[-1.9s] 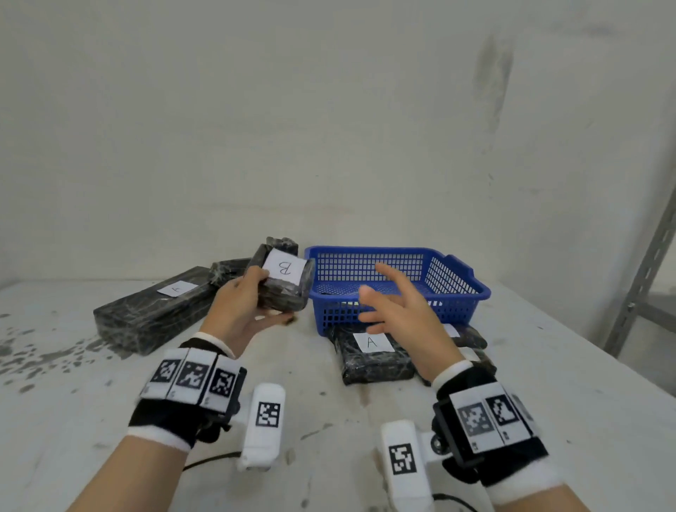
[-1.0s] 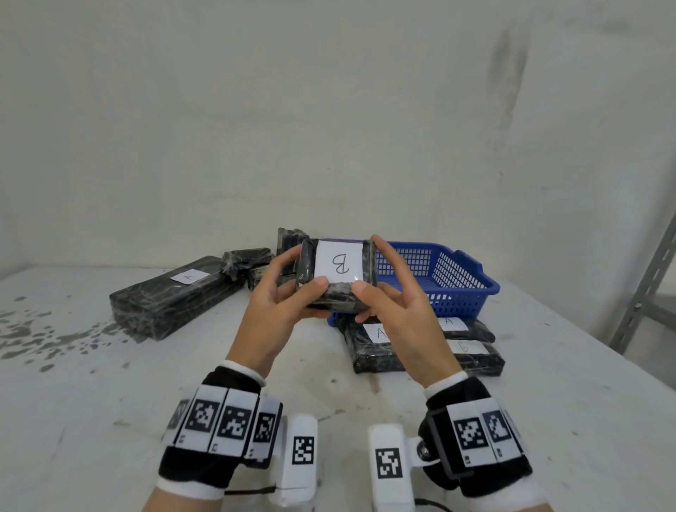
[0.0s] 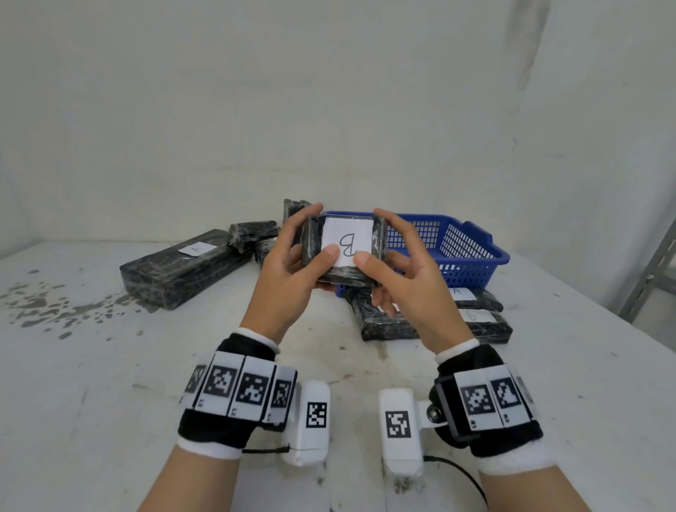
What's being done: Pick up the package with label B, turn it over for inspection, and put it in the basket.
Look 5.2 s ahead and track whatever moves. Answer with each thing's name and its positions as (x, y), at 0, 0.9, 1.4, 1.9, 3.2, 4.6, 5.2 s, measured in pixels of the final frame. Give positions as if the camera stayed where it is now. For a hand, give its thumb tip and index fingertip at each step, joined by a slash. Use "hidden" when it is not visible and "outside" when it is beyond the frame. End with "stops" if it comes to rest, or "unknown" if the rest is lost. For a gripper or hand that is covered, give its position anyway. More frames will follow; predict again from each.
black wrapped package with black letter B label: (344, 249) (351, 264) (350, 236) (352, 241) (351, 241) (349, 253) (352, 238)
left hand: (333, 248)/(323, 208) (339, 240)/(324, 222) (337, 228)/(329, 209) (341, 238)/(340, 213) (332, 251)/(317, 211) (338, 229)/(331, 218) (337, 225)/(327, 195)
right hand: (358, 256)/(373, 210) (363, 241)/(372, 216) (378, 236)/(377, 211) (359, 243)/(371, 223) (369, 238)/(380, 199) (370, 238)/(380, 231) (381, 229)/(378, 207)

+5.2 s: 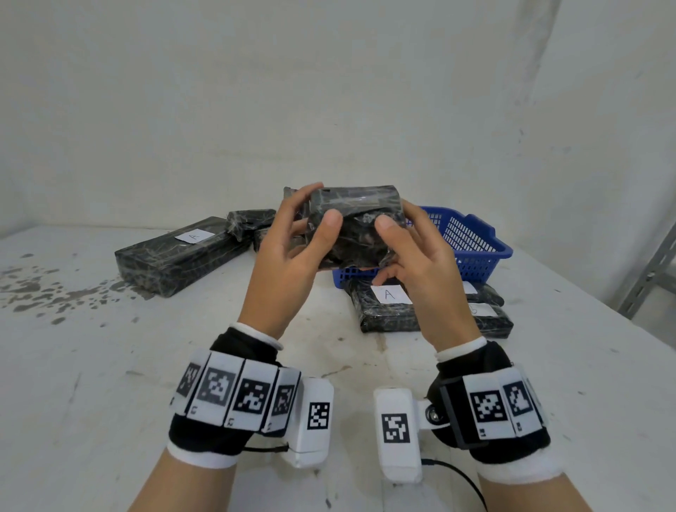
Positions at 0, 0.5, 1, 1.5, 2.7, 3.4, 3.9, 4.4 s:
black wrapped package with black letter B label: (355, 226) (354, 235) (358, 234) (349, 240) (349, 238) (343, 240) (346, 239) (351, 229)
left hand: (339, 212)/(330, 180) (336, 220)/(337, 218) (350, 219)/(340, 196) (329, 211)/(332, 188) (334, 226)/(324, 192) (328, 215)/(311, 205) (329, 216)/(322, 195) (334, 225)/(327, 186)
right hand: (385, 217)/(382, 195) (374, 221)/(376, 201) (364, 231)/(371, 208) (372, 221)/(366, 213) (364, 238)/(376, 204) (374, 231)/(384, 238) (365, 224)/(360, 203) (368, 222)/(373, 200)

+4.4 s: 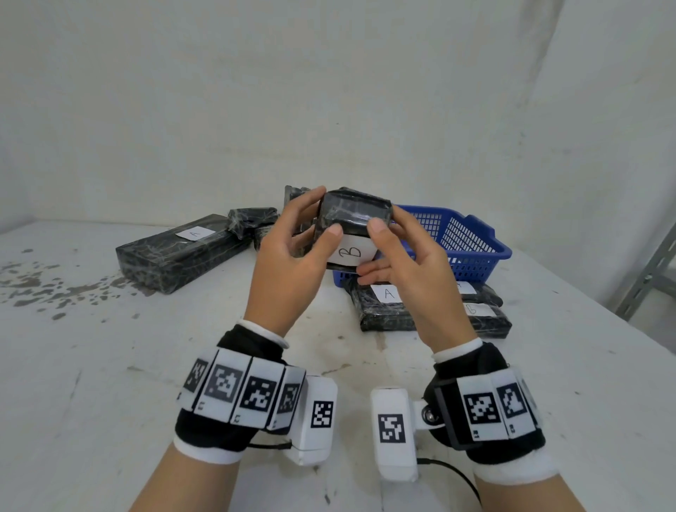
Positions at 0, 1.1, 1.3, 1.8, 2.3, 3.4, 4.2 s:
black wrapped package with black letter B label: (353, 228) (353, 228) (352, 221) (354, 211) (355, 231) (356, 226) (349, 231)
left hand: (336, 224)/(330, 185) (334, 216)/(337, 216) (335, 225)/(318, 196) (337, 221)/(328, 192) (341, 222)/(324, 205) (348, 214)/(334, 188) (335, 212)/(337, 200)
right hand: (370, 221)/(375, 200) (363, 233)/(370, 220) (368, 229)/(383, 198) (367, 231)/(396, 183) (362, 223)/(385, 180) (376, 221)/(389, 182) (358, 234)/(356, 215)

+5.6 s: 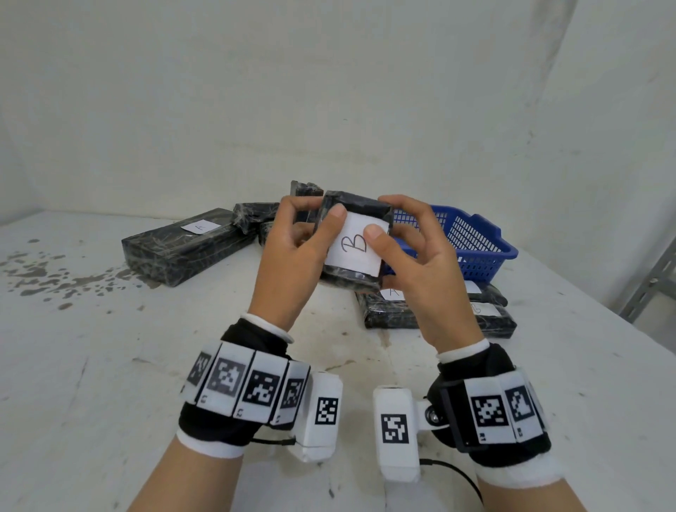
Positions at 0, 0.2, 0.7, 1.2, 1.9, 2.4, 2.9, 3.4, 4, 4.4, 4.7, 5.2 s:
black wrapped package with black letter B label: (354, 240) (353, 245) (363, 257) (367, 216) (358, 239) (352, 244) (356, 243) (445, 196) (446, 239) (446, 244) (447, 246) (454, 243)
left hand: (345, 206)/(331, 202) (341, 204)/(333, 201) (361, 213)/(353, 196) (355, 225)/(331, 175) (344, 212)/(319, 201) (331, 206)/(332, 213) (331, 204)/(330, 212) (351, 212)/(339, 212) (340, 226)/(340, 207) (340, 227)/(340, 207) (340, 227)/(339, 206) (314, 205)/(306, 174)
right hand: (369, 234)/(380, 204) (367, 235)/(379, 196) (374, 225)/(383, 223) (380, 231)/(405, 176) (378, 230)/(388, 209) (379, 226)/(380, 206) (375, 249)/(380, 202) (457, 190)/(470, 168) (458, 231)/(448, 212) (453, 241)/(447, 232) (469, 242)/(454, 239) (453, 224)/(449, 215)

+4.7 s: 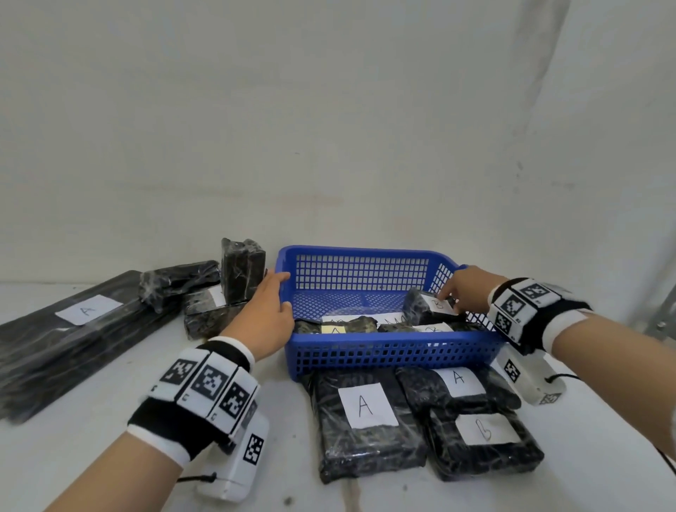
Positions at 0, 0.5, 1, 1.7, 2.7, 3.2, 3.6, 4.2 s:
black wrapped package with red letter B label: (242, 270) (242, 270) (214, 251) (303, 326) (298, 366) (291, 373) (289, 414) (276, 406)
left hand: (290, 300)/(289, 268) (253, 271)/(243, 227) (220, 266)/(208, 233) (249, 361)/(253, 279) (265, 389)/(257, 324) (236, 368)/(252, 341) (264, 392)/(251, 371) (251, 400)/(252, 338)
right hand: (459, 304)/(440, 297) (440, 287)/(433, 271) (379, 278)/(368, 255) (351, 322)/(352, 268) (320, 379)/(339, 315) (336, 368)/(329, 334) (330, 370)/(328, 388) (311, 396)/(314, 333)

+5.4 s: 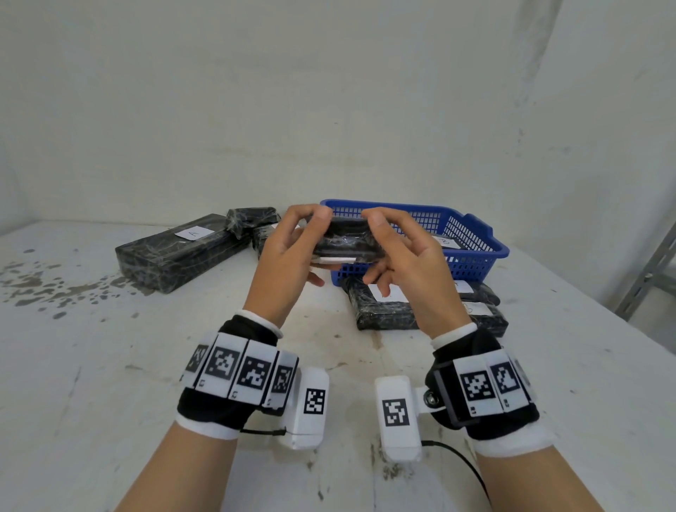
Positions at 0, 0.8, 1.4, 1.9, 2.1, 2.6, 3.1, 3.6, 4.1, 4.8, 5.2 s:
black wrapped package with red letter B label: (346, 240) (351, 239) (348, 233) (350, 227) (351, 231) (349, 237) (352, 222) (350, 229) (347, 236) (348, 242) (349, 244)
left hand: (324, 211)/(332, 211) (336, 222)/(340, 217) (352, 238)/(337, 207) (334, 227)/(333, 200) (339, 228)/(335, 204) (331, 218)/(334, 210) (332, 227)/(329, 201) (337, 226)/(337, 214) (332, 232)/(331, 198) (335, 235)/(336, 218) (344, 225)/(342, 218)
right hand: (372, 221)/(363, 216) (364, 227)/(362, 217) (368, 221)/(374, 195) (353, 238)/(370, 197) (355, 235)/(367, 204) (367, 226)/(363, 214) (373, 221)/(378, 194) (361, 230)/(366, 211) (371, 222)/(377, 195) (363, 240)/(364, 221) (359, 235)/(366, 223)

